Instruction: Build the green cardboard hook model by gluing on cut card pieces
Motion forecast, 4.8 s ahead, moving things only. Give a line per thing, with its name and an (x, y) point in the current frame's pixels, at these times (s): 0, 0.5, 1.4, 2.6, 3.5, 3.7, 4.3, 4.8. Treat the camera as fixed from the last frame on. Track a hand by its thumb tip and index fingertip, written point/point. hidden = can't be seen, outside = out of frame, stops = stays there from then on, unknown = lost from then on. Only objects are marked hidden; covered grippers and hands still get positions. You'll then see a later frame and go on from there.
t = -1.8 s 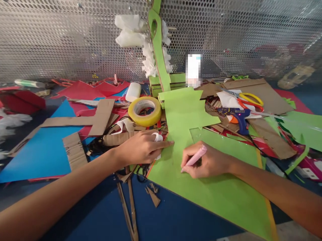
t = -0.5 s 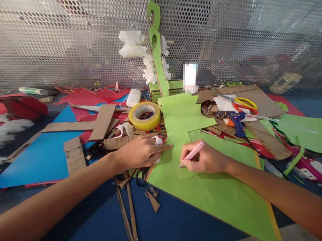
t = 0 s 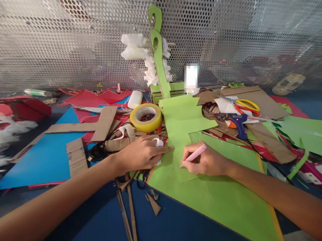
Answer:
pink pen: (195, 154) (193, 151) (188, 135) (187, 134) (189, 140) (189, 138) (190, 144) (199, 139)
right hand: (184, 166)/(185, 165) (182, 160)/(183, 161) (178, 138)/(180, 139) (180, 138)/(182, 139) (181, 144)/(185, 147) (181, 145)/(185, 147) (182, 151)/(187, 151) (190, 137)/(183, 137)

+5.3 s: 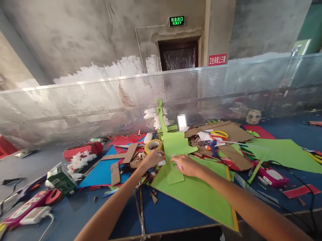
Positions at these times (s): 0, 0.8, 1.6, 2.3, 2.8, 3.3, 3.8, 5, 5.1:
pink pen: (178, 163) (182, 152) (183, 149) (191, 151) (191, 151) (191, 151) (191, 151) hidden hidden
notched light green card piece: (175, 151) (170, 149) (168, 145) (166, 140) (174, 144) (167, 142) (167, 144) (156, 135) (155, 135)
scissors with yellow and orange handles: (216, 135) (216, 135) (216, 135) (216, 135) (213, 131) (212, 122) (194, 138) (191, 139) (190, 146)
left hand: (165, 157)/(164, 158) (159, 149)/(158, 151) (166, 156)/(164, 159) (160, 150)/(158, 153) (167, 161)/(166, 163) (159, 152)/(159, 154) (161, 153)/(159, 155) unknown
right hand: (177, 165)/(170, 162) (174, 155)/(177, 152) (178, 154)/(177, 149) (201, 141)/(196, 142) (212, 136)/(210, 132) (208, 123)/(209, 117) (186, 132)/(188, 137) (182, 133)/(183, 140) (182, 142)/(184, 149)

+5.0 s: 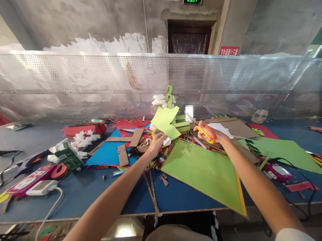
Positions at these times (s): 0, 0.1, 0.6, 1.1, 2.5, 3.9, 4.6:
notched light green card piece: (166, 123) (165, 122) (163, 122) (162, 124) (162, 125) (161, 128) (161, 128)
scissors with yellow and orange handles: (202, 131) (202, 137) (203, 140) (195, 146) (193, 147) (193, 147) (197, 146)
right hand: (195, 123)/(194, 131) (196, 132)/(195, 139) (198, 141)/(192, 140) (189, 149)/(188, 151) (185, 150)/(189, 153) (187, 151)/(188, 150) (194, 149)/(191, 147)

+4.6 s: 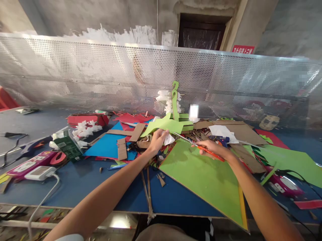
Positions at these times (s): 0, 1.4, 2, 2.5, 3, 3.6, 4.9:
right hand: (196, 151)/(192, 148) (190, 150)/(187, 149) stops

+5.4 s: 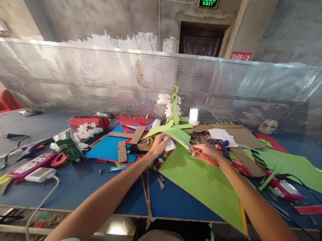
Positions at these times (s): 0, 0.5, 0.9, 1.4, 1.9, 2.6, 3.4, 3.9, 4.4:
notched light green card piece: (167, 130) (167, 130) (167, 130) (167, 130) (167, 130) (170, 131) (170, 131) (163, 126) (156, 129)
scissors with yellow and orange handles: (198, 152) (197, 153) (197, 152) (196, 152) (196, 152) (198, 152) (198, 152) (206, 145) (197, 156)
left hand: (172, 136)/(169, 141) (174, 137)/(169, 142) (172, 136)/(168, 141) (175, 137)/(169, 142) (173, 136)/(168, 142) (170, 134)/(165, 141) (170, 136)/(167, 142) (165, 128)/(165, 135) (163, 128)/(166, 134)
right hand: (189, 154)/(190, 153) (188, 155)/(189, 154) (190, 154)/(190, 153) (189, 154)/(188, 153) (189, 155)/(190, 154) (190, 154)/(188, 153) (189, 154)/(191, 155) (202, 144)/(197, 148) (188, 156)/(187, 158)

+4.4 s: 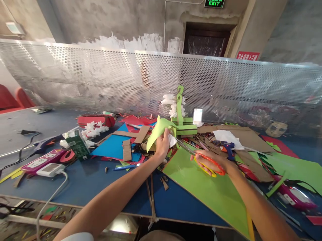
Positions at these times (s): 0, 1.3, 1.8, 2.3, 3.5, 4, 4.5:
scissors with yellow and orange handles: (201, 157) (214, 151) (209, 153) (196, 156) (194, 157) (211, 159) (212, 171)
left hand: (168, 128)/(170, 135) (168, 128)/(170, 135) (170, 128)/(170, 136) (173, 130)/(174, 137) (173, 129)/(174, 138) (167, 127)/(167, 134) (178, 149)/(174, 148)
right hand: (193, 157)/(191, 160) (208, 145)/(207, 151) (204, 149)/(200, 154) (186, 152)/(189, 158) (184, 152)/(188, 158) (202, 162)/(210, 162) (192, 148)/(190, 147)

